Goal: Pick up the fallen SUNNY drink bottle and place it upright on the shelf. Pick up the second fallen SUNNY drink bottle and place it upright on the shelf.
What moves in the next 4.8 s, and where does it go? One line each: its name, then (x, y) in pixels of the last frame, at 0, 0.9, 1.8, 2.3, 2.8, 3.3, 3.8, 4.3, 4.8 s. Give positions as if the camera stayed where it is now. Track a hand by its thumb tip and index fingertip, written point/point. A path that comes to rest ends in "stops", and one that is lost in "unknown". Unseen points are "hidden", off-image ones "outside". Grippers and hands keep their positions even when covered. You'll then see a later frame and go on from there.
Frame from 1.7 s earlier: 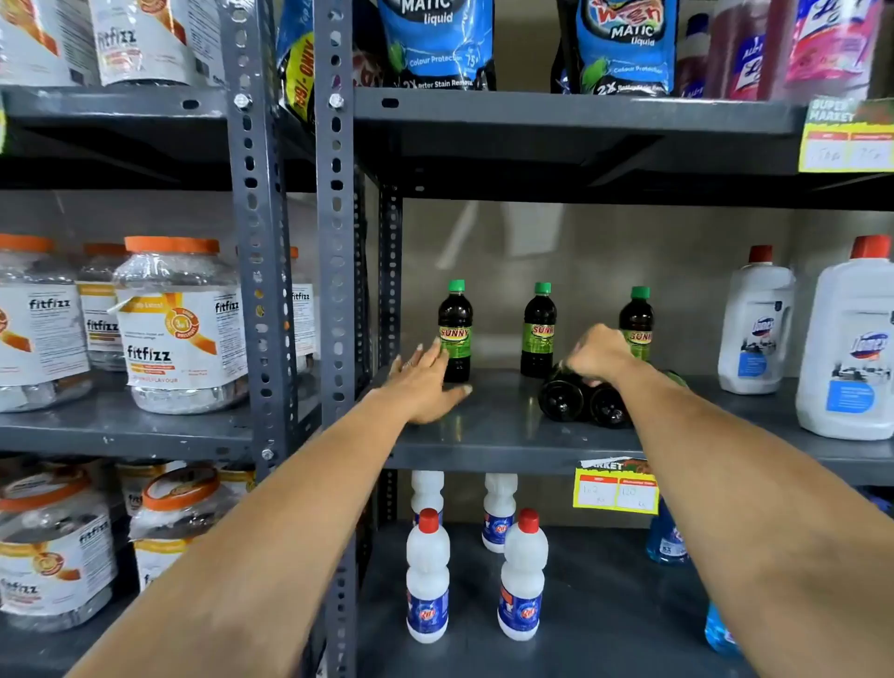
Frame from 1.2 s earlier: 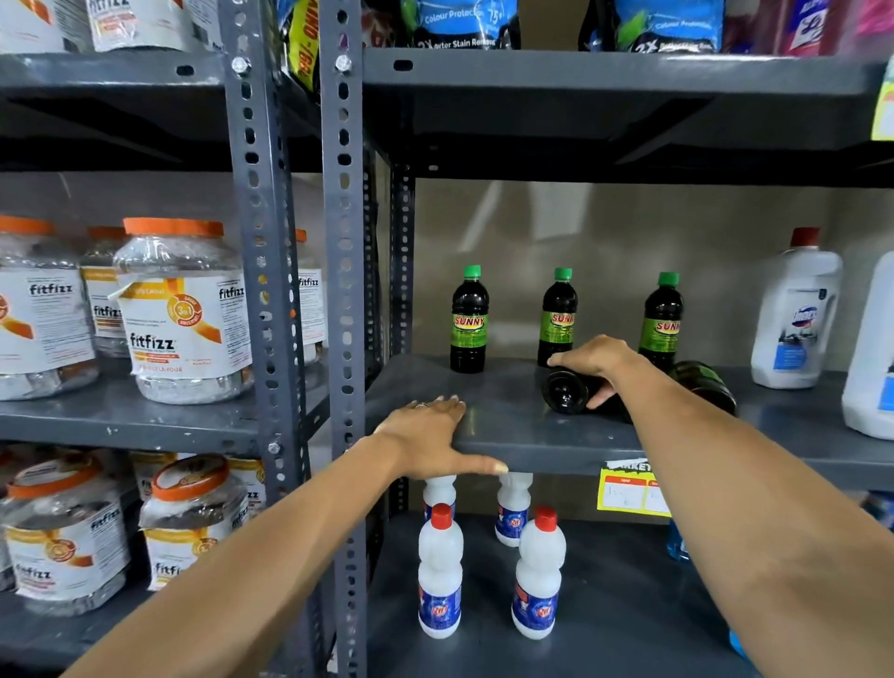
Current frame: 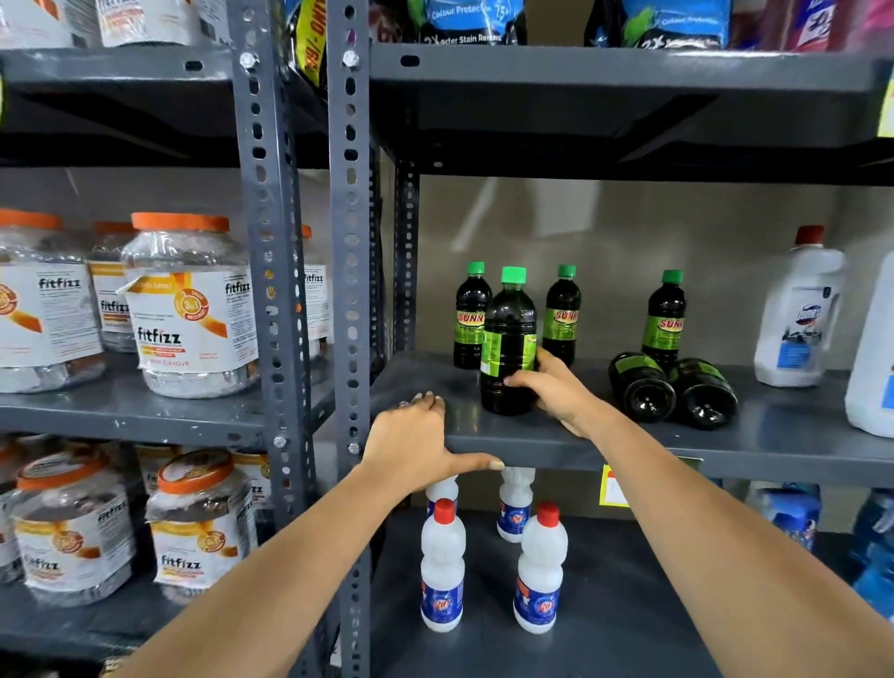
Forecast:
dark SUNNY bottle with green cap: (508, 345) (494, 344) (492, 344) (488, 344) stops
dark SUNNY bottle with green cap: (641, 384) (641, 384) (641, 384) (641, 384) (641, 384) (641, 384) (645, 387) (609, 355) (615, 347)
left hand: (499, 460)/(436, 406) (499, 460)/(438, 407) (499, 459)/(439, 411) (498, 459)/(438, 411) (496, 461)/(436, 412) (543, 444)/(509, 424) stops
right hand: (501, 383)/(502, 356) (495, 398)/(505, 356) (482, 400)/(493, 362) (485, 399)/(494, 359) (482, 401)/(491, 366) (623, 363)/(617, 346) (604, 371)/(639, 376) (584, 356)/(593, 368) (594, 395)/(603, 357)

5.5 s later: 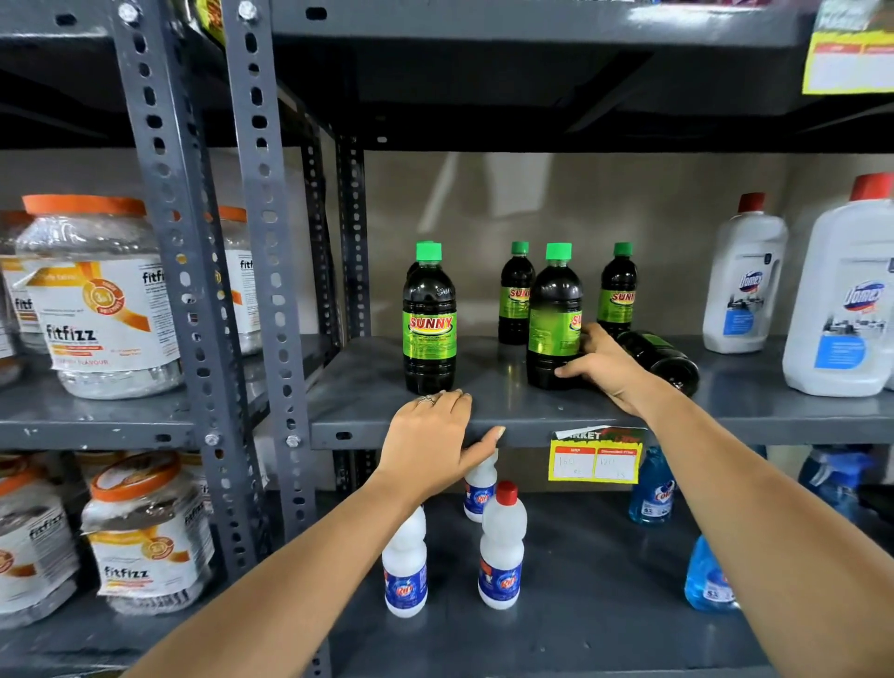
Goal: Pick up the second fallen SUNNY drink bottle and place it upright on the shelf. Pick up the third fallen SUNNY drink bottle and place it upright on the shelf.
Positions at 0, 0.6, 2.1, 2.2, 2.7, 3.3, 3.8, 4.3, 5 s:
dark SUNNY bottle with green cap: (659, 361) (659, 361) (659, 361) (659, 361) (652, 369) (668, 332) (658, 322) stops
left hand: (492, 424)/(458, 404) (495, 424)/(458, 405) (479, 396)/(461, 423) (501, 396)/(477, 426) (633, 401)/(576, 416) (672, 410)/(601, 403) (649, 383)/(598, 404) (666, 421)/(599, 410) (672, 414)/(598, 403)
right hand: (551, 378)/(564, 335) (551, 380)/(566, 336) (547, 359)/(565, 324) (576, 331)/(584, 310) (639, 333)/(660, 348) (673, 323)/(672, 331) (661, 364)/(665, 322) (661, 374)/(651, 334) (658, 371)/(652, 334)

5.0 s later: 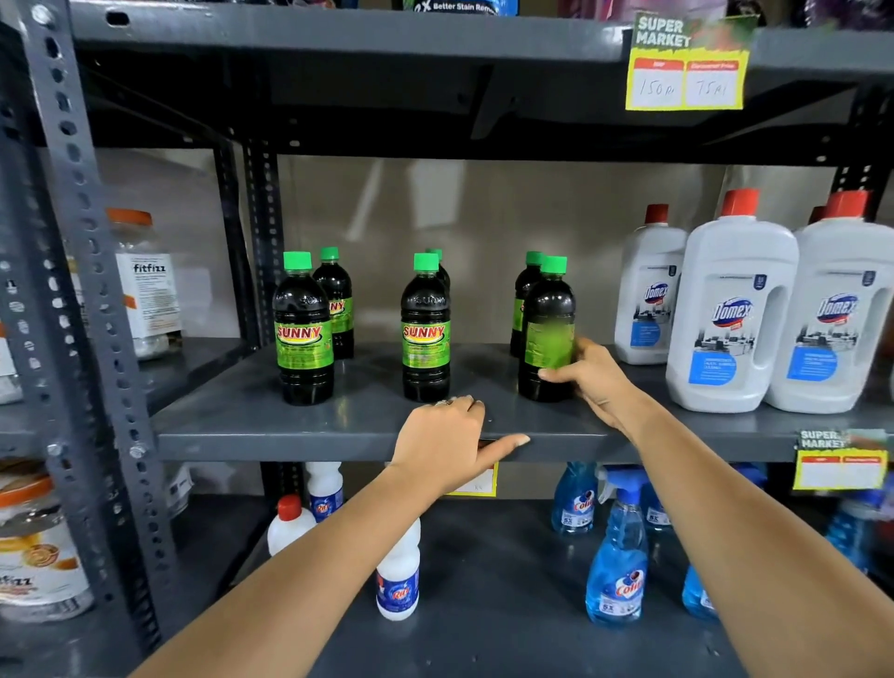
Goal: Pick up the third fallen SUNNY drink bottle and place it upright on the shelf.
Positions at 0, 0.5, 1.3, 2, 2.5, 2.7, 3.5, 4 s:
left hand: (523, 431)/(471, 416) (522, 432)/(473, 414) (457, 375)/(420, 348) (456, 390)/(435, 360) (456, 389)/(435, 360) (457, 390)/(436, 362) (254, 402)/(242, 403) (258, 406)/(248, 386)
right hand: (540, 384)/(542, 346) (550, 389)/(545, 340) (524, 380)/(551, 344) (529, 381)/(558, 345) (529, 383)/(559, 346) (530, 383)/(560, 345) (301, 375)/(316, 348) (287, 364)/(315, 352)

